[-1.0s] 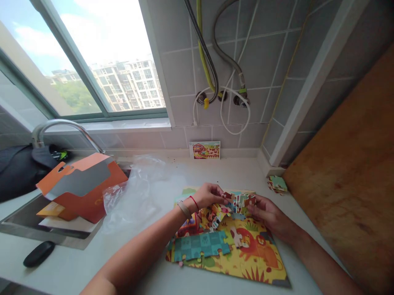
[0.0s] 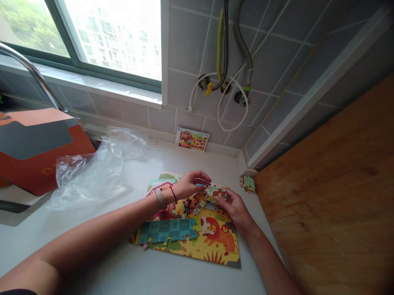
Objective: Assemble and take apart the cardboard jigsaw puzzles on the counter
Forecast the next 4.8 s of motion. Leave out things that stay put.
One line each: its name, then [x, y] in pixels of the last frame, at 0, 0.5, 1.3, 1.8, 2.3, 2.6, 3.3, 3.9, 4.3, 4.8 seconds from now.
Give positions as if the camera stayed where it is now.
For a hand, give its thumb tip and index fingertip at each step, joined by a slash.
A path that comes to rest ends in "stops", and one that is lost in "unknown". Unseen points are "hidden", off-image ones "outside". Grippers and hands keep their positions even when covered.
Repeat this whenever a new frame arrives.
stack of jigsaw pieces: [217, 192] [222, 189] [225, 185] [224, 185] [229, 182] [221, 188] [211, 188] [213, 193] stops
left hand: [210, 190]/[209, 182] [201, 199]/[206, 181] [207, 188]/[206, 186] [206, 186]/[207, 186] [205, 184]/[205, 185] [211, 192]/[211, 182] [210, 194]/[205, 184] [209, 200]/[206, 193] [207, 201]/[206, 194] [188, 240]/[196, 216]
right hand: [216, 196]/[212, 188] [220, 191]/[220, 186] [227, 188]/[229, 185] [227, 187]/[226, 182] [233, 184]/[235, 182] [221, 189]/[222, 185] [218, 192]/[211, 186] [211, 199]/[213, 188] [210, 199]/[209, 194] [212, 198]/[213, 194]

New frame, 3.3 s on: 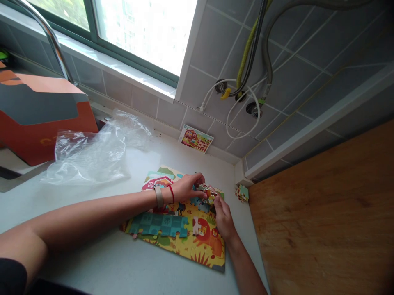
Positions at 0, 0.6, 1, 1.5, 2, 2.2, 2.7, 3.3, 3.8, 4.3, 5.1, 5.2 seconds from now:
stack of jigsaw pieces: [208, 191] [210, 196] [210, 198] [211, 197] [211, 197] [211, 197] [211, 197] [214, 195] [217, 195] [212, 204] [219, 198] [219, 196]
teal checkered jigsaw strip: [159, 225] [159, 225] [159, 225] [159, 225] [164, 230] [168, 222] [171, 207] [190, 191] [195, 181] [201, 198] hidden hidden
left hand: [206, 196]/[203, 186] [205, 202]/[203, 194] [201, 203]/[202, 195] [179, 237]/[189, 215] [173, 240]/[192, 218] [175, 232]/[193, 215] [185, 210]/[199, 200] [195, 190]/[203, 179] [199, 179]/[204, 170] [207, 187]/[217, 190] [201, 188]/[212, 190] [196, 199]/[205, 185]
right hand: [216, 196]/[209, 189] [207, 201]/[210, 191] [206, 201]/[205, 196] [207, 201]/[208, 196] [208, 200]/[209, 195] [207, 200]/[208, 195] [208, 199]/[208, 195] [210, 197]/[211, 192] [214, 195]/[214, 191] [209, 203]/[205, 198] [221, 194]/[219, 190] [224, 192]/[223, 190]

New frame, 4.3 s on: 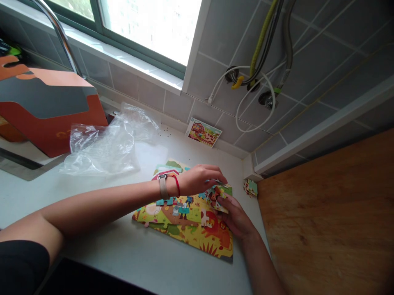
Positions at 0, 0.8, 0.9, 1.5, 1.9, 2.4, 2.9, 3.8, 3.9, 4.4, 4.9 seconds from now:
stack of jigsaw pieces: [220, 198] [227, 192] [228, 190] [231, 189] [220, 194] [226, 191] [226, 192] [226, 192] [225, 193] [224, 193] [221, 193]
yellow jigsaw piece with cow leg: [206, 219] [206, 219] [206, 219] [206, 219] [206, 219] [206, 219] [206, 219] [206, 219] [206, 220] [211, 186] [212, 190]
left hand: [216, 181]/[226, 185] [209, 182]/[220, 184] [204, 193]/[213, 179] [203, 187]/[208, 182] [218, 185]/[212, 179] [215, 197]/[211, 186] [188, 229]/[194, 208] [198, 227]/[201, 207] [195, 231]/[200, 209] [219, 194]/[213, 191] [211, 192]/[208, 182]
right hand: [217, 197]/[212, 192] [229, 188]/[227, 184] [233, 186]/[232, 184] [235, 186]/[232, 186] [228, 191]/[219, 184] [229, 188]/[225, 184] [230, 187]/[228, 185] [230, 187]/[228, 186] [230, 188]/[228, 185] [229, 189]/[225, 184] [222, 193]/[220, 186]

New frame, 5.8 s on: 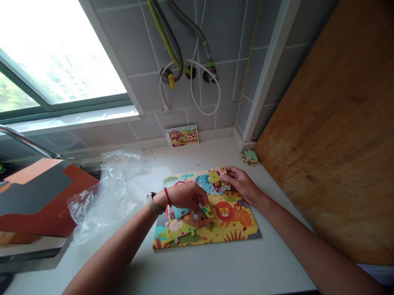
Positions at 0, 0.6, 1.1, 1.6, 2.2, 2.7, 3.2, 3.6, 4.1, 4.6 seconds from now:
small teal jigsaw section: [179, 212] [179, 212] [179, 212] [179, 212] [179, 212] [175, 215] [176, 227] [181, 227] [178, 229] hidden
farmer picture jigsaw section: [198, 217] [197, 190] hidden hidden hidden hidden hidden hidden hidden hidden
left hand: [202, 216]/[205, 207] [211, 183]/[205, 178] [204, 169]/[203, 162] [215, 190]/[214, 178] [190, 214]/[196, 191] [194, 204]/[194, 195] [187, 230]/[195, 209] [194, 214]/[202, 209] [189, 228]/[199, 211] [204, 178]/[216, 180]
right hand: [220, 176]/[219, 172] [219, 178]/[212, 175] [219, 180]/[223, 169] [216, 187]/[214, 177] stops

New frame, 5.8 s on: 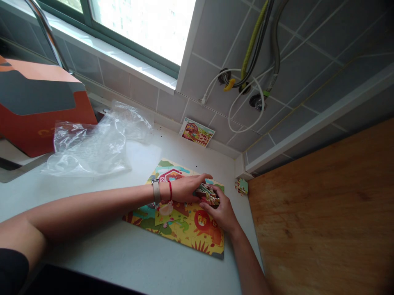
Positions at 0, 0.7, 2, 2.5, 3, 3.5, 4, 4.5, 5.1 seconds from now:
stack of jigsaw pieces: [208, 195] [208, 194] [207, 192] [207, 196] [208, 194] [208, 193] [214, 191] [216, 189] [223, 185]
barn and chicken jigsaw section: [166, 210] [166, 210] [166, 210] [166, 210] [166, 210] [171, 201] [173, 206] [195, 213] [196, 207]
left hand: [199, 201]/[211, 179] [204, 205]/[208, 186] [204, 203]/[206, 187] [205, 205]/[203, 190] [177, 204]/[185, 184] [169, 190]/[177, 169] [184, 187]/[191, 177] [202, 186]/[205, 181] [203, 189]/[203, 175]
right hand: [201, 202]/[206, 186] [202, 199]/[209, 183] [216, 191]/[216, 189] [202, 201]/[205, 192] [203, 199]/[207, 191] [204, 198]/[207, 190] [209, 194]/[211, 187] [211, 195]/[212, 186] [225, 188]/[224, 183]

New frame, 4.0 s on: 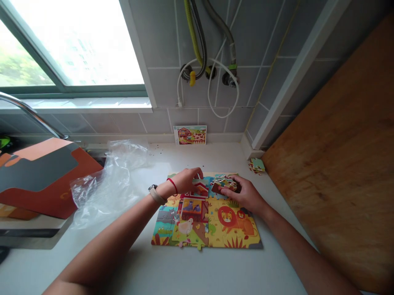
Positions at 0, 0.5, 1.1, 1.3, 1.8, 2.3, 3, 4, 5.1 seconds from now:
stack of jigsaw pieces: [226, 184] [227, 182] [231, 175] [232, 175] [235, 170] [236, 170] [228, 180] [227, 180] [221, 184]
barn and chicken jigsaw section: [190, 216] [213, 214] [213, 208] [213, 208] [213, 213] stops
left hand: [197, 192]/[201, 179] [213, 184]/[214, 178] [214, 187]/[211, 173] [214, 188]/[210, 176] [212, 182]/[206, 176] [212, 180]/[210, 176] [216, 180]/[217, 178] [209, 174]/[204, 170] [212, 177]/[216, 175]
right hand: [222, 190]/[222, 181] [223, 189]/[222, 180] [233, 177]/[233, 173] [235, 177]/[236, 172] [243, 171]/[243, 168] [245, 169]/[244, 167] [227, 179]/[229, 174] [229, 178]/[231, 177] [219, 192]/[219, 173]

